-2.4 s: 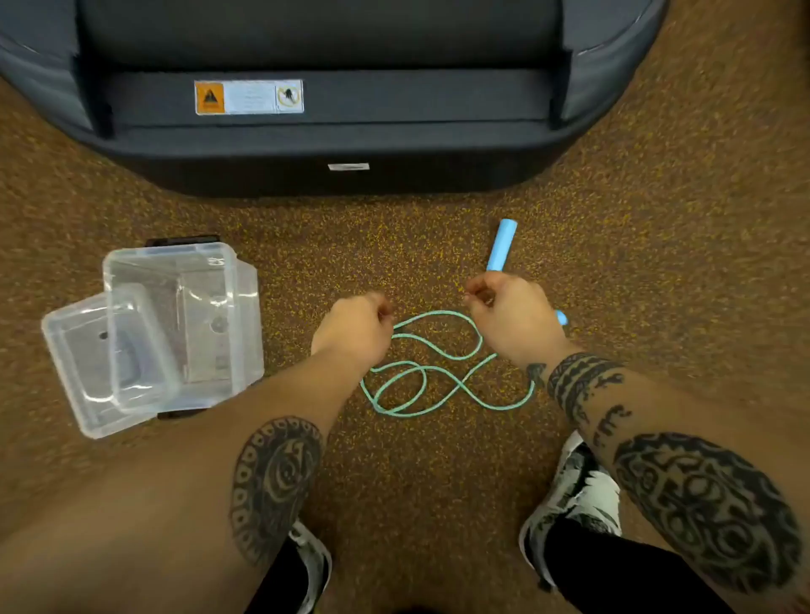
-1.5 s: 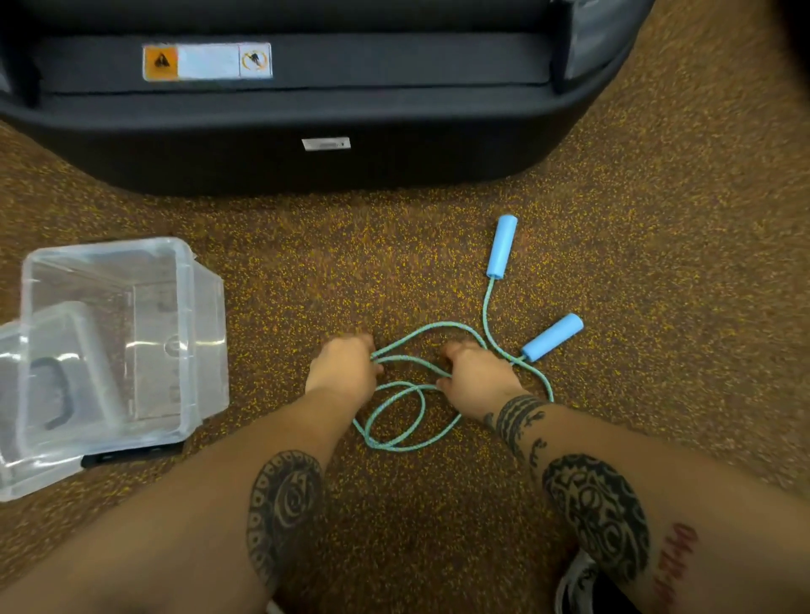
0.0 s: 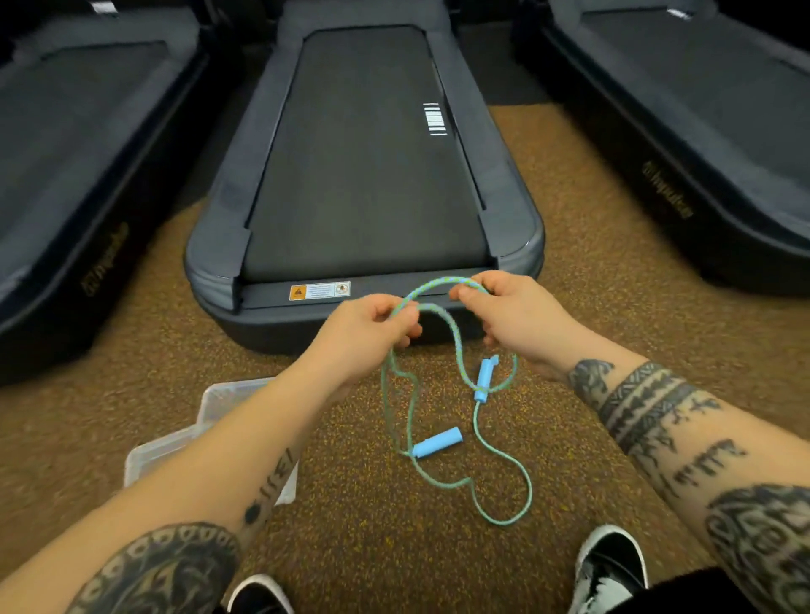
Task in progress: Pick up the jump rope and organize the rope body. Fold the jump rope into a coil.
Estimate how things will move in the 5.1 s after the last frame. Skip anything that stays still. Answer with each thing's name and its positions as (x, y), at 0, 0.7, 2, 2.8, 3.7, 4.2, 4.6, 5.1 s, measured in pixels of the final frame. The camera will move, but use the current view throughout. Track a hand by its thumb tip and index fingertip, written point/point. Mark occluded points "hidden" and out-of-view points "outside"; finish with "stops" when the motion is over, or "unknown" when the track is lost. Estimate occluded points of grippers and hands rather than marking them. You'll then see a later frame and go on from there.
green jump rope with blue handles: (453, 332) (347, 180) (441, 263) (353, 215) (383, 321) (417, 343) (428, 334) (405, 321)
left hand: (416, 311)/(422, 317) (165, 177)/(187, 184) (352, 225)/(359, 213) (120, 207)/(152, 219) (385, 210)/(404, 231) (459, 232)/(478, 263) (444, 222)/(450, 237) (415, 207)/(430, 232)
right hand: (457, 288)/(453, 301) (553, 178)/(540, 201) (489, 195)/(483, 217) (568, 220)/(559, 252) (491, 241)/(483, 268) (478, 240)/(471, 254) (460, 259)/(436, 254) (454, 246)/(458, 239)

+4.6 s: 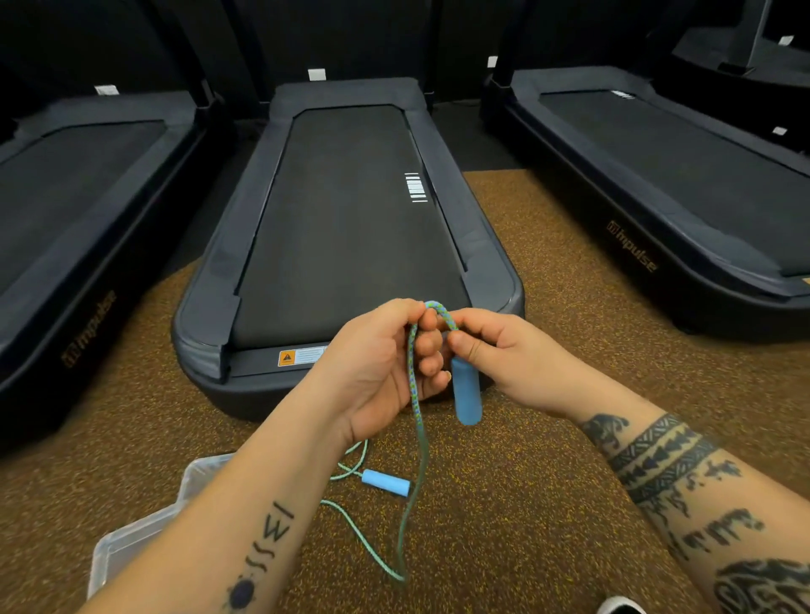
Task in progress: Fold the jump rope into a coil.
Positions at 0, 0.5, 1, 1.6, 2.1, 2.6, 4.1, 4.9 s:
green jump rope with blue handles: (420, 424) (400, 411) (389, 375) (410, 412) (420, 370) (425, 348) (452, 365) (422, 408)
left hand: (430, 309)/(436, 325) (402, 293)/(417, 317) (372, 288)/(387, 300) (411, 368)/(417, 385) (412, 305)/(429, 310) (419, 327)/(427, 353) (443, 362)/(444, 375) (425, 318)/(427, 350)
right hand: (446, 340)/(424, 335) (440, 329)/(444, 321) (409, 389)/(416, 411) (426, 388)/(411, 374) (433, 325)/(422, 324) (413, 368)/(430, 323) (435, 336)/(446, 363) (427, 348)/(425, 363)

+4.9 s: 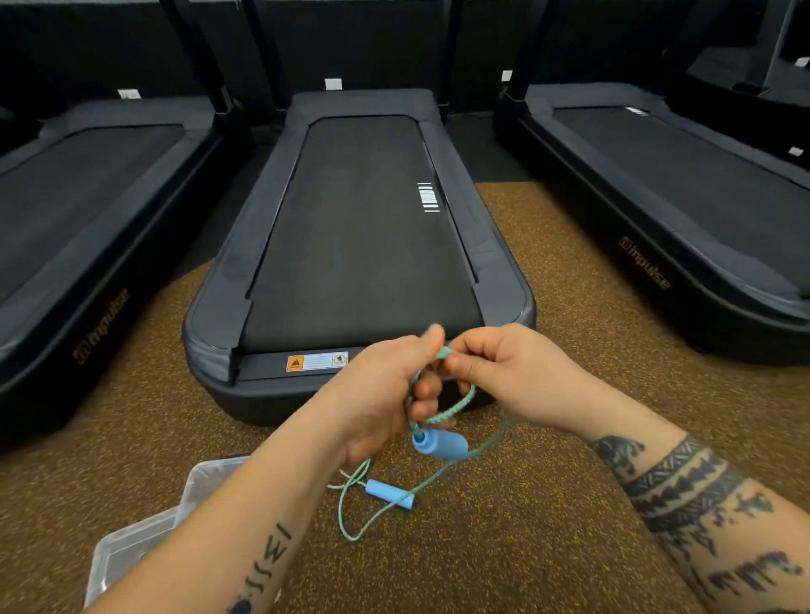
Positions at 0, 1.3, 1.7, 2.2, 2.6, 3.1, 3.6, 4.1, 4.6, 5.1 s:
green jump rope with blue handles: (438, 423) (395, 385) (404, 325) (436, 363) (409, 377) (420, 352) (430, 389) (412, 330) (430, 335) (448, 369)
left hand: (443, 331)/(444, 364) (364, 304)/(369, 305) (413, 336)/(424, 280) (448, 370)/(432, 288) (419, 337)/(416, 273) (421, 358)/(413, 279) (441, 335)/(443, 277) (426, 344)/(419, 265) (433, 339)/(427, 266) (435, 387)/(440, 285)
right hand: (444, 361)/(442, 377) (419, 381)/(434, 406) (422, 360)/(443, 389) (453, 321)/(453, 326) (434, 361)/(420, 375) (437, 345)/(441, 377) (453, 309)/(455, 344) (432, 361)/(424, 387) (433, 341)/(442, 375) (449, 324)/(425, 365)

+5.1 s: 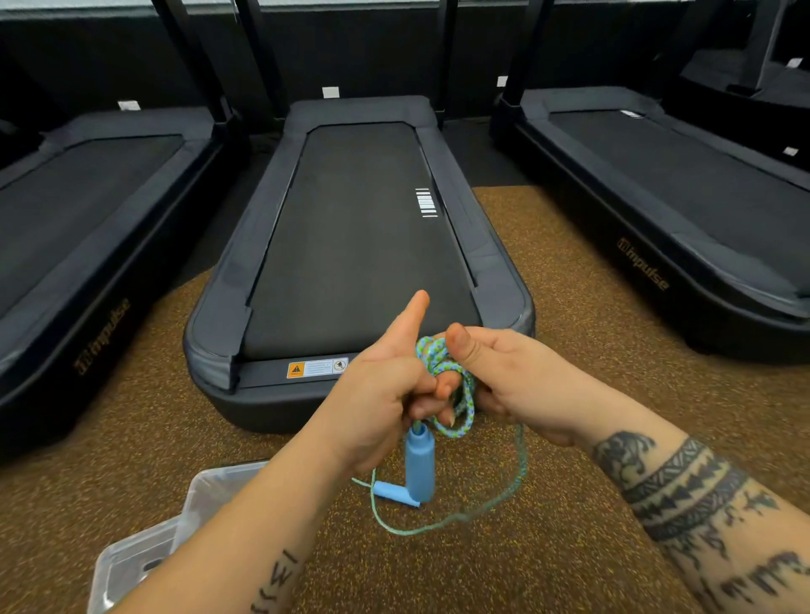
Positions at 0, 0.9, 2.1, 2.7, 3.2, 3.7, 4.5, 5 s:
green jump rope with blue handles: (445, 373) (438, 370) (450, 371) (399, 318) (453, 349) (455, 351) (413, 320) (428, 332)
left hand: (433, 392)/(437, 290) (431, 359)/(432, 309) (464, 337)/(478, 352) (415, 320)/(432, 303) (466, 363)/(484, 367) (463, 357)/(490, 349) (434, 335)/(452, 308) (439, 332)/(458, 346)
right hand: (445, 329)/(423, 370) (444, 352)/(446, 367) (448, 352)/(445, 383) (419, 380)/(433, 411) (460, 310)/(470, 336) (468, 302)/(462, 327) (422, 380)/(428, 400) (439, 358)/(458, 383)

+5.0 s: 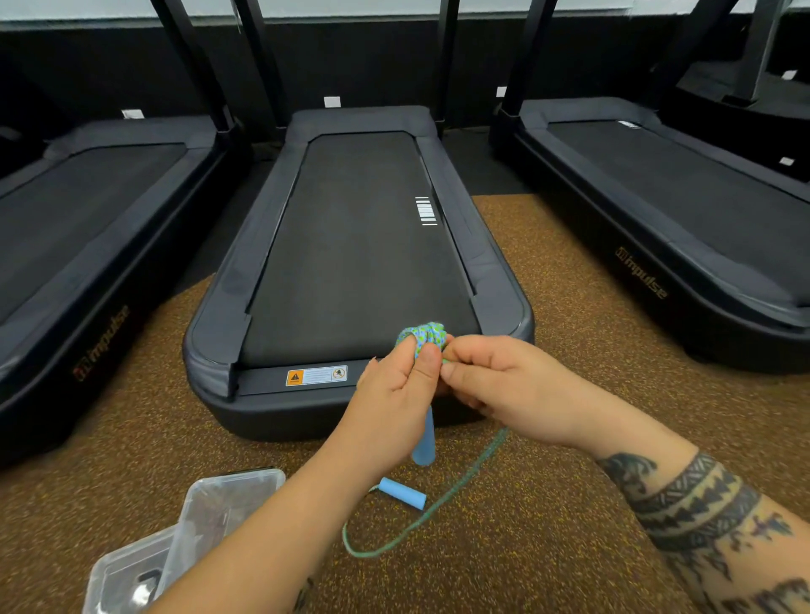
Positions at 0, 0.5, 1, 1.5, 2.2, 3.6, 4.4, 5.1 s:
green jump rope with blue handles: (427, 342) (449, 359) (428, 351) (415, 336) (451, 365) (432, 360) (401, 339) (429, 355)
left hand: (438, 342)/(456, 356) (456, 356)/(474, 382) (417, 323)/(448, 335) (431, 344)/(449, 339) (441, 358)/(459, 381) (447, 374)/(455, 378) (400, 312)/(422, 315) (454, 349)/(450, 384)
right hand: (437, 368)/(456, 393) (445, 333)/(466, 360) (443, 351)/(438, 375) (421, 388)/(435, 415) (456, 314)/(477, 346) (447, 332)/(468, 361) (425, 373)/(432, 398) (444, 342)/(452, 362)

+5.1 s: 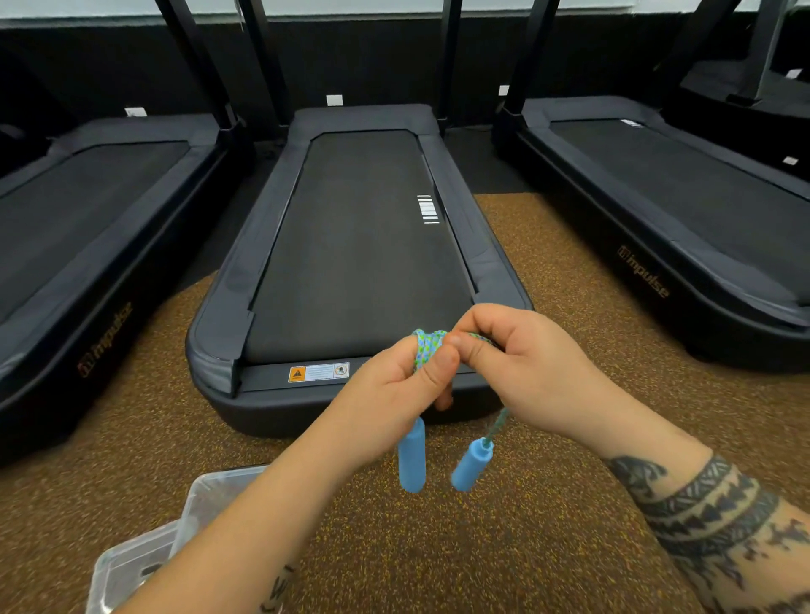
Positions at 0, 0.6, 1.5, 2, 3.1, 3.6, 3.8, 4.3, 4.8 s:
green jump rope with blue handles: (432, 349) (440, 352) (426, 354) (434, 392) (453, 321) (385, 351) (376, 357) (349, 353) (337, 353)
left hand: (457, 343)/(452, 379) (421, 315)/(450, 346) (439, 326)/(451, 359) (453, 343)/(438, 398) (430, 339)/(432, 355) (403, 346)/(373, 337) (376, 353)/(368, 349) (344, 344)/(350, 337) (323, 336)/(328, 334)
right hand: (447, 337)/(455, 357) (450, 341)/(450, 360) (433, 366)/(447, 381) (446, 340)/(449, 354) (479, 284)/(471, 292) (396, 333)/(398, 331) (386, 340)/(388, 321) (364, 328)/(360, 313) (352, 331)/(348, 315)

